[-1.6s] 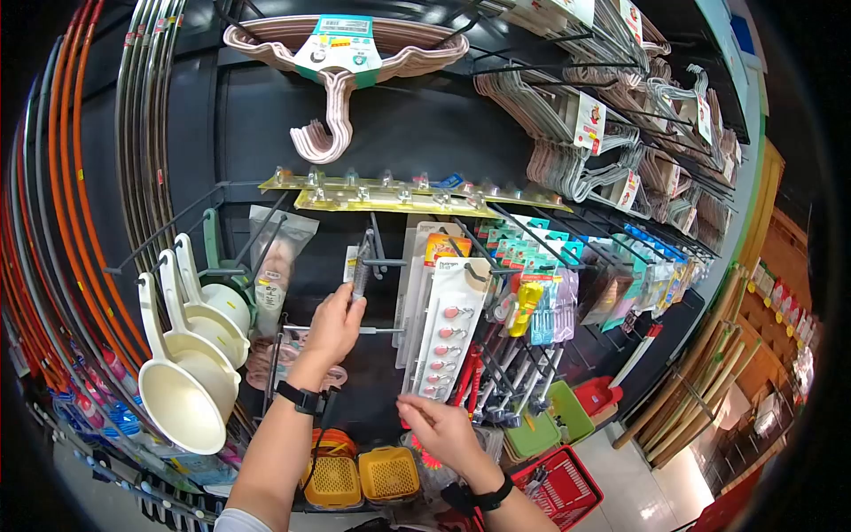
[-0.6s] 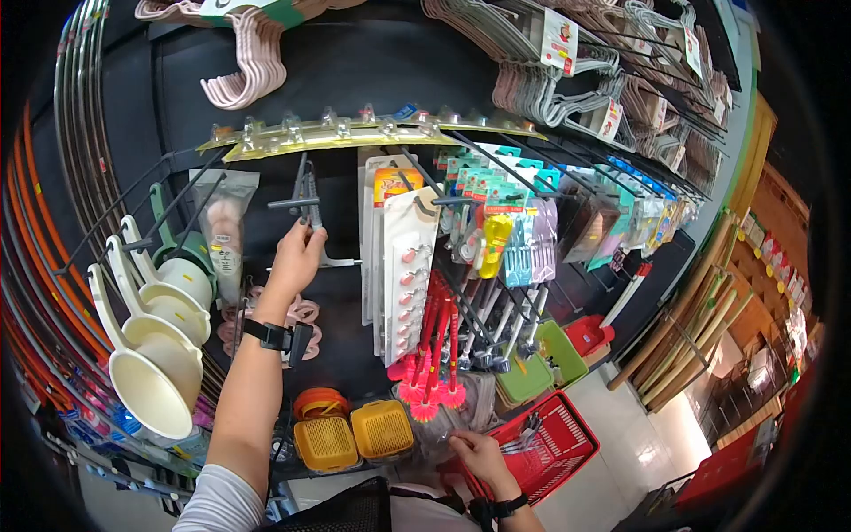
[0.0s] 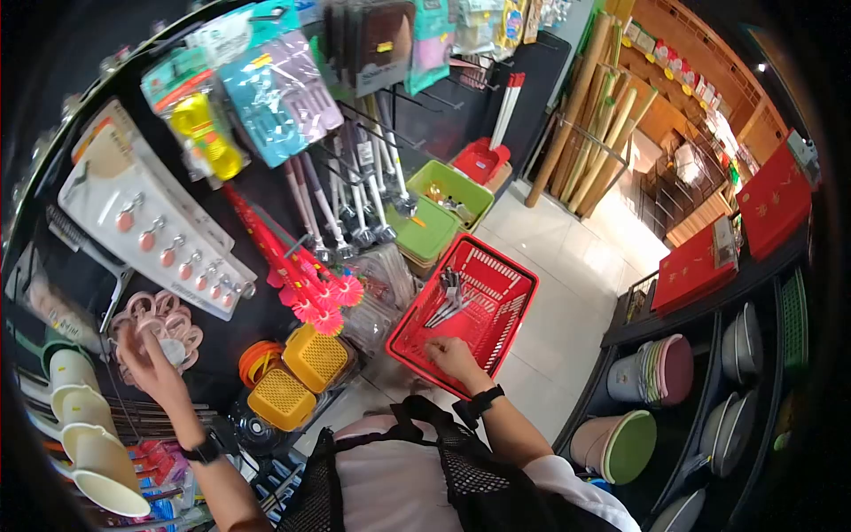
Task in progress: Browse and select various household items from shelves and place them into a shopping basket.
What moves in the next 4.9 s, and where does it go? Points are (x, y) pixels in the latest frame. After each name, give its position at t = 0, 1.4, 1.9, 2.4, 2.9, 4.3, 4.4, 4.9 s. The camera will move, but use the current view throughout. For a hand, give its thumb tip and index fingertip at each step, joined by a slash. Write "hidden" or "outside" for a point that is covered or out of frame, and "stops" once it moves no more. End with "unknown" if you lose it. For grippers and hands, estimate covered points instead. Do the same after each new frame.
gray window squeegee: hidden (478, 294) (444, 355) (240, 423) (109, 397) (78, 283) (78, 281) (82, 272)
left hand: (155, 346)/(139, 333) (381, 424)/(374, 416) (356, 428)/(350, 404) (265, 484)/(235, 457) (133, 476)/(109, 454) (73, 343)/(63, 328) (71, 337)/(63, 322) (71, 322)/(64, 309)
right hand: (428, 346)/(428, 342) (489, 302)/(494, 295) (466, 359)/(467, 336) (227, 479)/(211, 450) (96, 472)/(71, 434) (173, 415)/(167, 391) (199, 414)/(195, 392) (286, 402)/(284, 387)

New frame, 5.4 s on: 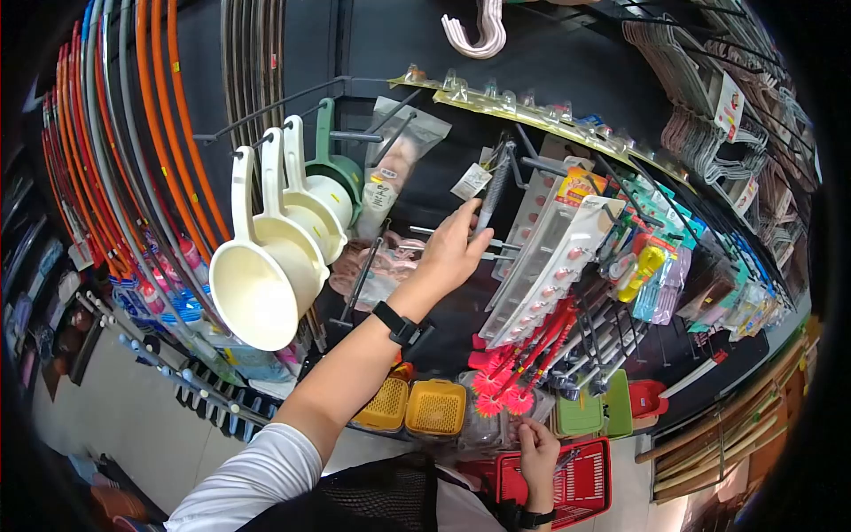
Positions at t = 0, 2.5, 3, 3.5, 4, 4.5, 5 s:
gray window squeegee: hidden hidden (560, 459) (498, 351) (501, 252) (490, 222) (485, 217)
left hand: (488, 233)/(475, 200) (480, 473)/(474, 472) (521, 454)/(525, 440) (488, 391)/(490, 364) (489, 303)/(487, 268) (477, 264)/(474, 238) (476, 242)/(471, 221)
right hand: (521, 428)/(520, 421) (593, 470)/(596, 468) (571, 454)/(580, 446) (502, 372)/(520, 360) (505, 262)/(523, 257) (495, 231)/(507, 227) (516, 356)/(515, 345)

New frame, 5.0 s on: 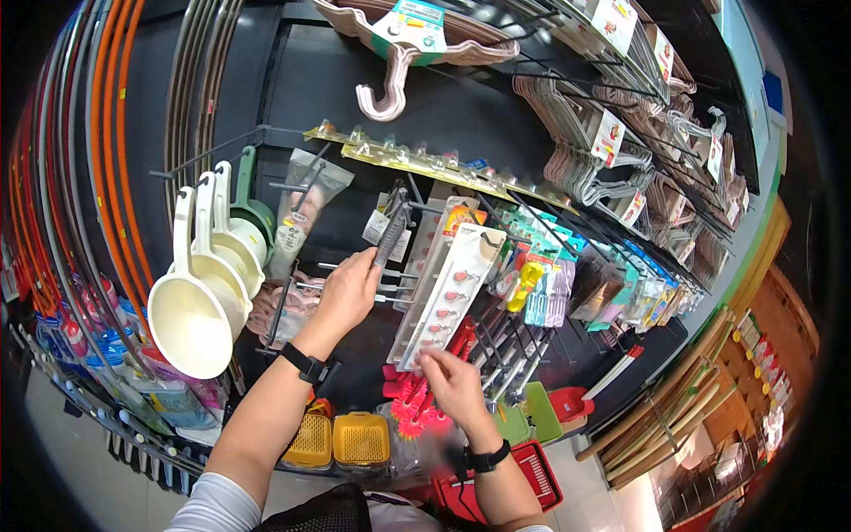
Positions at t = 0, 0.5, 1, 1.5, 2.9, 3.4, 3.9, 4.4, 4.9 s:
gray window squeegee: (386, 249) (381, 252) (394, 269) stops
gray window squeegee: (479, 486) (479, 486) (479, 486) (477, 475) (526, 471) (476, 494) (412, 461) (406, 401) (397, 293)
left hand: (378, 269)/(373, 251) (386, 270)/(381, 246) (420, 398)/(425, 384) (400, 461)/(399, 453) (505, 473)/(508, 464) (481, 503)/(482, 487) (429, 484)/(424, 463) (430, 427)/(420, 407) (419, 327)/(413, 298)
right hand: (425, 361)/(423, 354) (474, 450)/(473, 450) (491, 480)/(485, 481) (504, 478)/(500, 479) (561, 456)/(566, 459) (488, 498)/(505, 484) (437, 489)/(445, 463) (437, 409)/(446, 393) (425, 302)/(437, 286)

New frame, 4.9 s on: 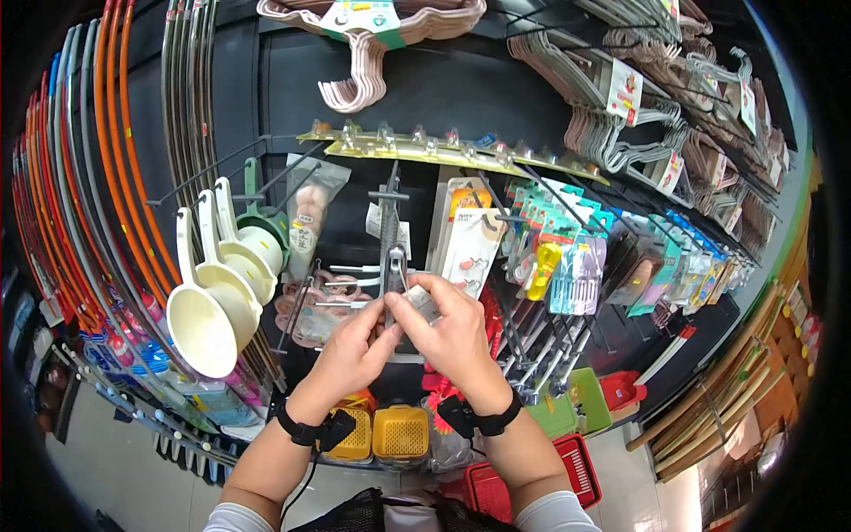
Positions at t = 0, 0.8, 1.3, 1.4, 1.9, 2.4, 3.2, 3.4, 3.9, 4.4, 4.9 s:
gray window squeegee: (395, 290) (385, 260) (383, 267) (381, 263) (386, 267) (398, 283) stops
cream plastic water ladle: (206, 322) (206, 322) (206, 322) (206, 322) (206, 322) (206, 322) (206, 322) (208, 329) (178, 372) (317, 490) (498, 486)
left hand: (399, 330)/(394, 298) (373, 287)/(370, 264) (364, 281)/(358, 251) (365, 278)/(358, 249) (372, 290)/(362, 256) (346, 340)/(331, 303) (199, 390)/(204, 376) (204, 373)/(208, 363) (166, 410)/(161, 394) (281, 482)/(286, 467) (382, 488)/(387, 475)
right hand: (395, 304)/(412, 285) (370, 259)/(392, 247) (429, 337)/(433, 326) (438, 349)/(441, 339) (447, 389)/(448, 380) (436, 438)/(437, 436) (408, 470)/(409, 466) (409, 486)/(409, 482) (396, 490)/(397, 484) (376, 512)/(387, 494) (494, 523)/(495, 525)

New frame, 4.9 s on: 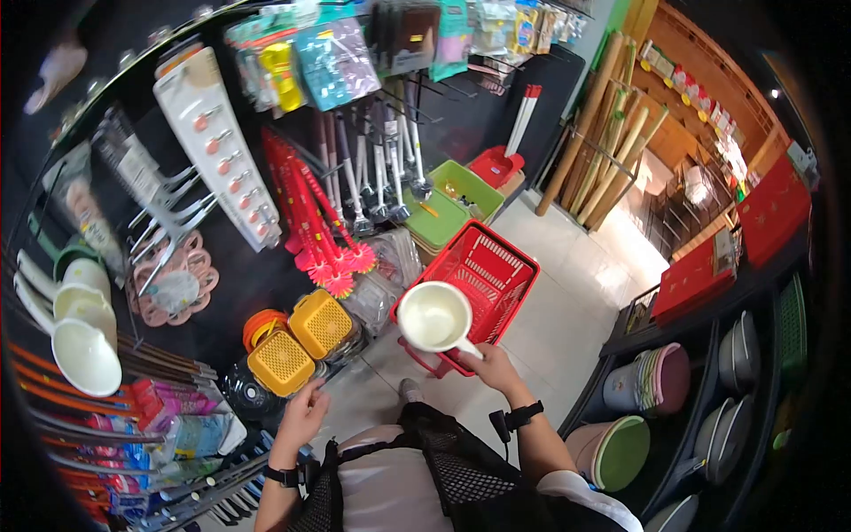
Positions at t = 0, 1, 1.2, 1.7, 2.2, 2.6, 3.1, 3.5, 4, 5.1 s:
cream plastic water ladle: (436, 318) (464, 302) (468, 298) (473, 314) stops
white plastic water ladle: (85, 352) (85, 352) (85, 352) (85, 352) (85, 352) (85, 352) (91, 364) (97, 412) (116, 454) (470, 290)
left hand: (326, 400)/(321, 383) (354, 406)/(349, 404) (357, 399)/(353, 399) (360, 401)/(354, 397) (349, 412)/(345, 407) (273, 418)/(272, 408) (97, 406)/(100, 394) (107, 451)/(105, 438) (117, 491)/(116, 479) (316, 381)/(313, 369)
right hand: (458, 361)/(462, 360) (457, 316)/(462, 321) (452, 319)/(459, 328) (435, 350)/(436, 341) (434, 349)/(436, 340) (431, 354)/(439, 347) (344, 369)/(345, 361) (277, 387)/(278, 375) (137, 451)/(115, 434) (466, 322)/(471, 333)

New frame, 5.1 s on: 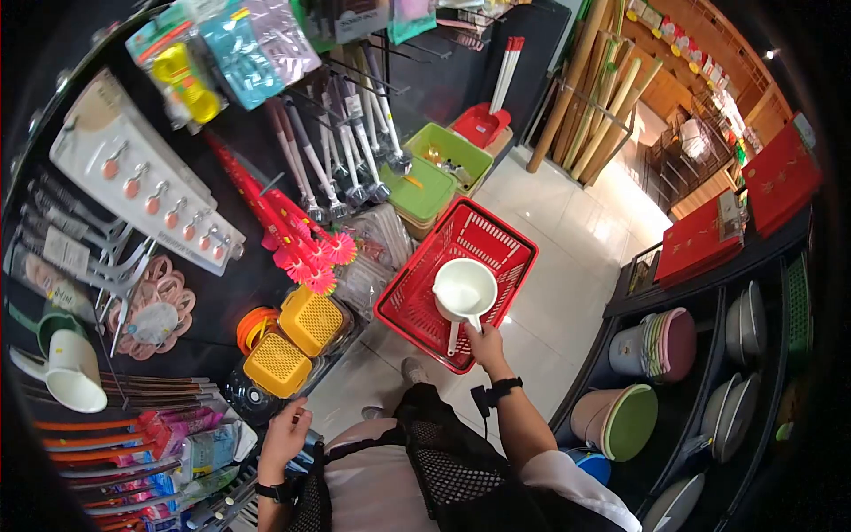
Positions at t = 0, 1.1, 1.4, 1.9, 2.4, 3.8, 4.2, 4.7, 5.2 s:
white plastic water ladle: (465, 290) (473, 292) (459, 328) (459, 328) (459, 328) (459, 328) (459, 328) hidden hidden
white plastic water ladle: (73, 375) (73, 375) (73, 375) (85, 384) (108, 458) (308, 406) (448, 283) (469, 278) (476, 281)
left hand: (308, 416)/(303, 401) (286, 425)/(286, 415) (152, 460)/(159, 441) (101, 431)/(100, 420) (131, 503)/(123, 495) (253, 442)/(247, 423) (294, 414)/(291, 399) (317, 412)/(312, 400) (274, 411)/(269, 402)
right hand: (464, 325)/(470, 333) (463, 325)/(464, 332) (475, 325)/(475, 323) (435, 333)/(430, 336) (321, 395)/(318, 387) (365, 429)/(370, 408) (454, 325)/(461, 327) (461, 307)/(468, 312) (471, 320)/(480, 319)

